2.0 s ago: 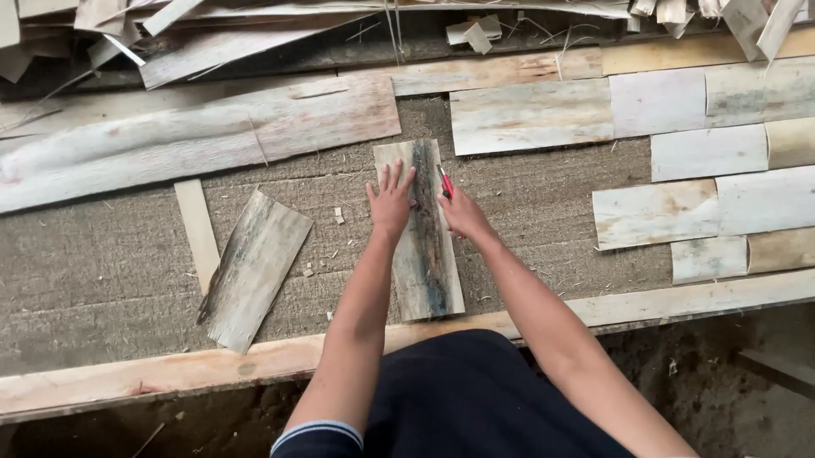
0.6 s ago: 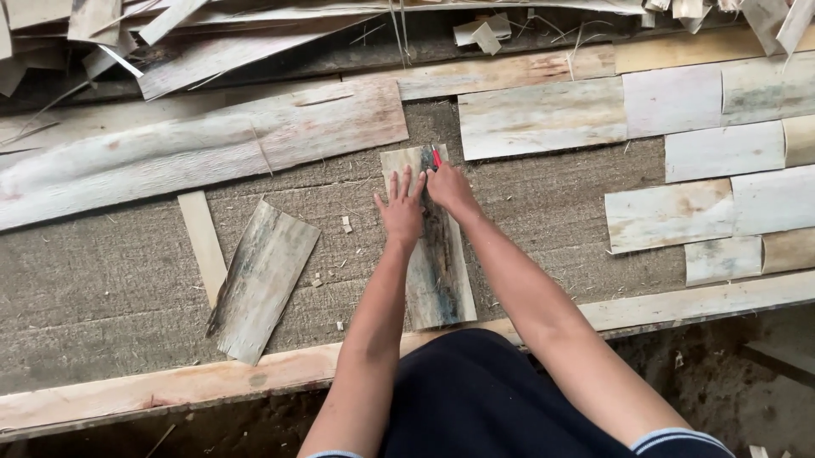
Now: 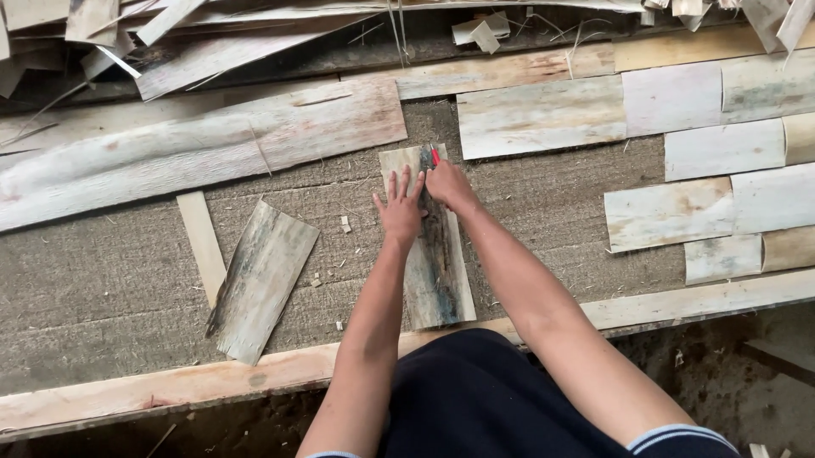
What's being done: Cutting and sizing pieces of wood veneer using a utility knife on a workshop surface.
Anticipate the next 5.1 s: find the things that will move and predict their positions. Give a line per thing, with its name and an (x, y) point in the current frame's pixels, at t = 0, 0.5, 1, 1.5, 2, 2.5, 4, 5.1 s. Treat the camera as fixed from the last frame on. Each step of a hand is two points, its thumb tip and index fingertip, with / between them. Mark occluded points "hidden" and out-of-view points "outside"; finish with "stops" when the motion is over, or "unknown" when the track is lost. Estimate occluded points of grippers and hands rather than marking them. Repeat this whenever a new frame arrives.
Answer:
red utility knife: (436, 158) (436, 174) (444, 215) (452, 247) (462, 235) (465, 237) (474, 262) (525, 262)
wide veneer piece with dark blue streak: (428, 237) (426, 237) (426, 238) (429, 238) (429, 233) (422, 208) (427, 207) (431, 211)
left hand: (425, 215)/(423, 174) (423, 214)/(421, 175) (425, 216)/(422, 176) (425, 236)/(424, 200) (441, 272)/(435, 234) (457, 275)/(446, 232) (459, 274)/(447, 234) (458, 275)/(439, 241)
right hand: (422, 173)/(435, 178) (425, 192)/(435, 197) (437, 233)/(445, 235) (442, 270)/(449, 274) (457, 262)/(461, 255) (459, 260)/(472, 253) (472, 290)/(481, 286) (528, 288)/(540, 279)

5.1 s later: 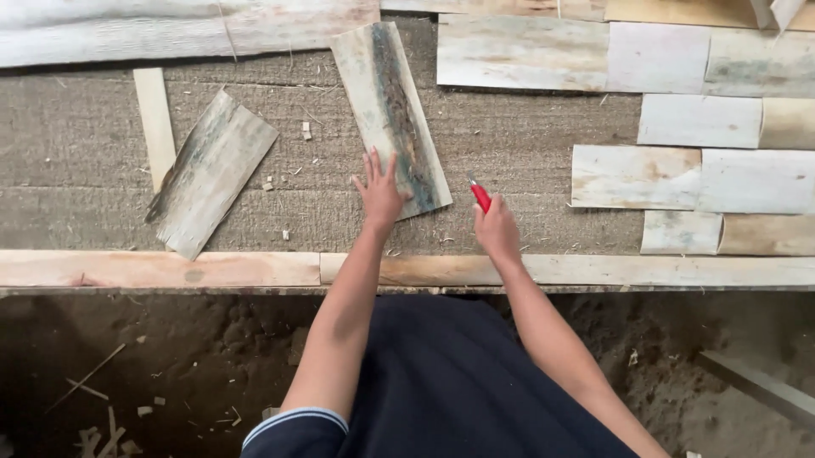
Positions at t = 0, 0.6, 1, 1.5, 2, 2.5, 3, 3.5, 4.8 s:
red utility knife: (481, 197) (506, 192) stops
wide veneer piece with dark blue streak: (391, 121) (394, 123) (396, 123) (393, 122) (385, 122) (383, 128) (385, 122) (374, 185) (435, 239)
narrow grey veneer strip: hidden hidden hidden hidden (443, 75) (309, 127) (255, 100) (255, 98) (259, 105)
left hand: (410, 195)/(395, 155) (415, 212)/(405, 167) (417, 209)/(405, 169) (427, 196)/(404, 169) (428, 195)/(403, 167) (347, 187)/(338, 175) (275, 151)/(253, 132) (287, 109)/(261, 88) (432, 222)/(430, 221)
right hand: (473, 209)/(489, 205) (436, 188)/(442, 187) (434, 185)/(439, 184) (431, 184)/(435, 181) (456, 164)/(460, 149) (381, 216)/(387, 194) (419, 204)/(430, 195) (466, 200)/(470, 199) (512, 211)/(524, 201)

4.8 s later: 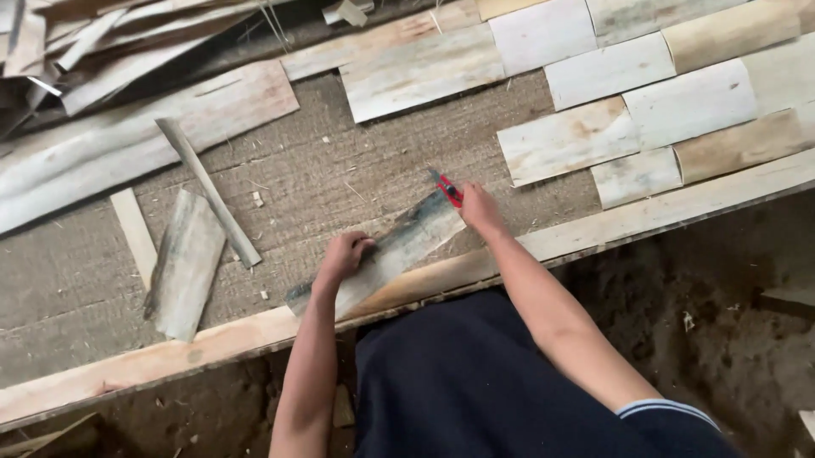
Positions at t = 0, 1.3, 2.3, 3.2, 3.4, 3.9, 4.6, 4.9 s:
red utility knife: (450, 191) (615, 194) (616, 176) (486, 139) (442, 168) (387, 186) (373, 186) (374, 189)
wide veneer piece with dark blue streak: (382, 256) (519, 220) (524, 215) (392, 197) (383, 197) stops
left hand: (373, 241)/(373, 241) (450, 225)/(423, 214) (446, 225)/(434, 212) (326, 228)/(309, 215) (368, 218)/(359, 193) (370, 220)/(362, 191) (363, 219)/(357, 190) (376, 221)/(360, 192)
right hand: (455, 209)/(464, 196) (600, 202)/(602, 198) (605, 190)/(606, 183) (474, 154)/(483, 152) (430, 178)/(441, 180) (382, 200)/(398, 198) (365, 204)/(380, 207) (366, 206)/(381, 209)

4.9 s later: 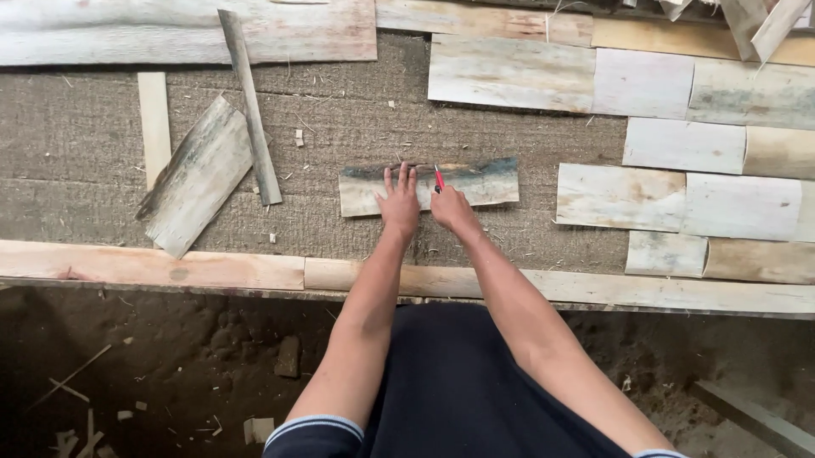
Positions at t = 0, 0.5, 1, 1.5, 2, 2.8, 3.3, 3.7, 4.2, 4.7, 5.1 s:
red utility knife: (439, 181) (440, 181) (438, 189) (437, 191) (438, 195) (443, 227) (463, 239) (464, 231) (485, 247) stops
wide veneer piece with dark blue streak: (429, 188) (430, 186) (428, 187) (428, 187) (428, 187) (430, 189) (429, 183) (443, 175) (489, 169) (508, 164) (509, 169)
left hand: (417, 207)/(413, 173) (420, 206)/(415, 171) (419, 206)/(413, 171) (420, 205)/(413, 171) (419, 205)/(412, 170) (420, 206)/(414, 171) (423, 208)/(418, 162) (441, 209)/(430, 150) (473, 212)/(483, 136) (489, 209)/(504, 136) (489, 210)/(502, 136)
right hand: (429, 196)/(437, 203) (428, 195)/(436, 202) (426, 206)/(432, 213) (427, 210)/(434, 216) (425, 211)/(434, 218) (433, 237)/(440, 245) (458, 248)/(466, 245) (457, 213)/(473, 211) (504, 162)/(506, 170) (549, 165)/(548, 161) (543, 162)/(532, 157)

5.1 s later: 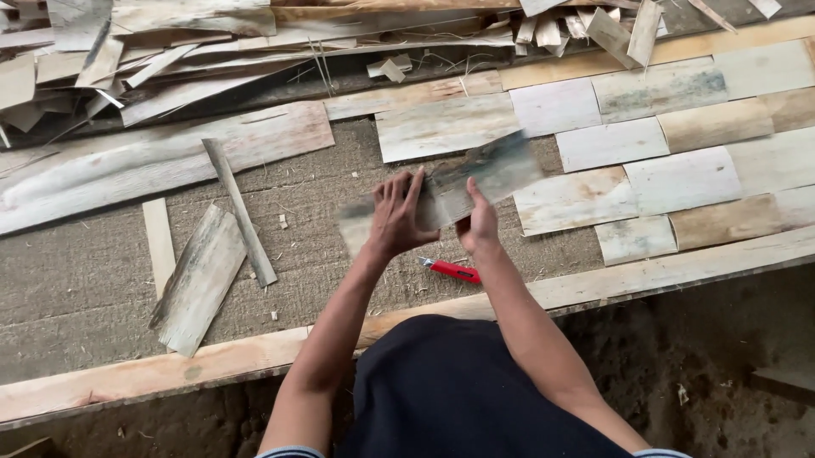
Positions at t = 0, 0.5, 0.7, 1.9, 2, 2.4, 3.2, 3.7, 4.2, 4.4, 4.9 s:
red utility knife: (453, 271) (453, 271) (453, 271) (453, 271) (453, 271) (453, 271) (436, 262) (402, 209) (390, 201) (392, 206) (393, 218)
wide veneer piece with dark blue streak: (442, 196) (433, 195) (428, 191) (425, 209) (428, 213) (430, 202) (392, 210) stops
left hand: (435, 233)/(422, 169) (424, 230)/(414, 171) (408, 209)/(412, 194) (414, 187)/(407, 196) (417, 185)/(408, 199) (411, 181)/(400, 198) (379, 241)/(375, 205) stops
right hand: (469, 184)/(463, 183) (457, 191)/(461, 188) (444, 187)/(461, 182) (455, 181)/(450, 181) (451, 181)/(446, 181) (458, 188)/(468, 192) (436, 284)/(444, 260) (397, 219)/(405, 227) (385, 212)/(397, 217) (387, 216)/(399, 221) (385, 229)/(398, 232)

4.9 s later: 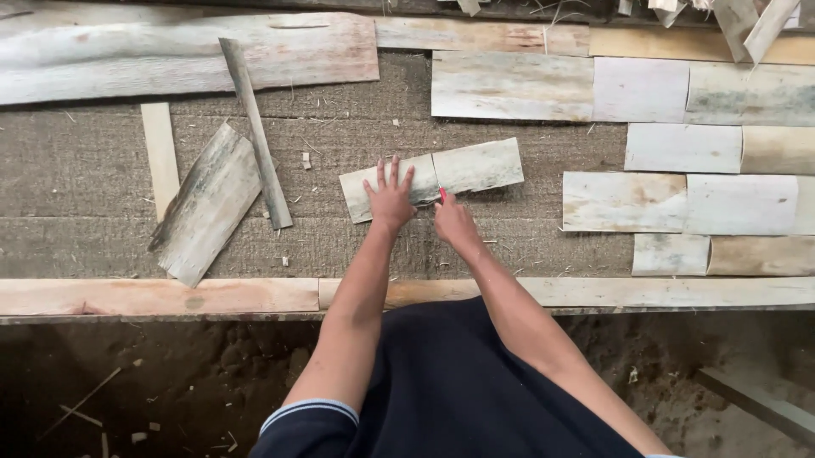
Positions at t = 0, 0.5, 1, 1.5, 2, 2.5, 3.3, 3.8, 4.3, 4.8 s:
red utility knife: (443, 196) (445, 210) (458, 234) (456, 274) (456, 274) (456, 274) (467, 209) (453, 197) stops
wide veneer piece with dark blue streak: (433, 179) (433, 183) (436, 180) (444, 188) (460, 177) (425, 172) stops
left hand: (416, 213)/(412, 170) (416, 212)/(412, 168) (416, 214)/(414, 169) (429, 231)/(423, 166) (439, 210)/(447, 160) (426, 216)/(421, 174) (426, 202)/(430, 167) stops
right hand: (432, 207)/(443, 211) (435, 225)/(442, 226) (448, 242)/(455, 242) (468, 197)/(464, 206) (471, 187)/(479, 202) (449, 254)/(457, 234) (458, 222)/(467, 221) (446, 214)/(455, 208) (438, 211)/(447, 209) (438, 211)/(449, 212)

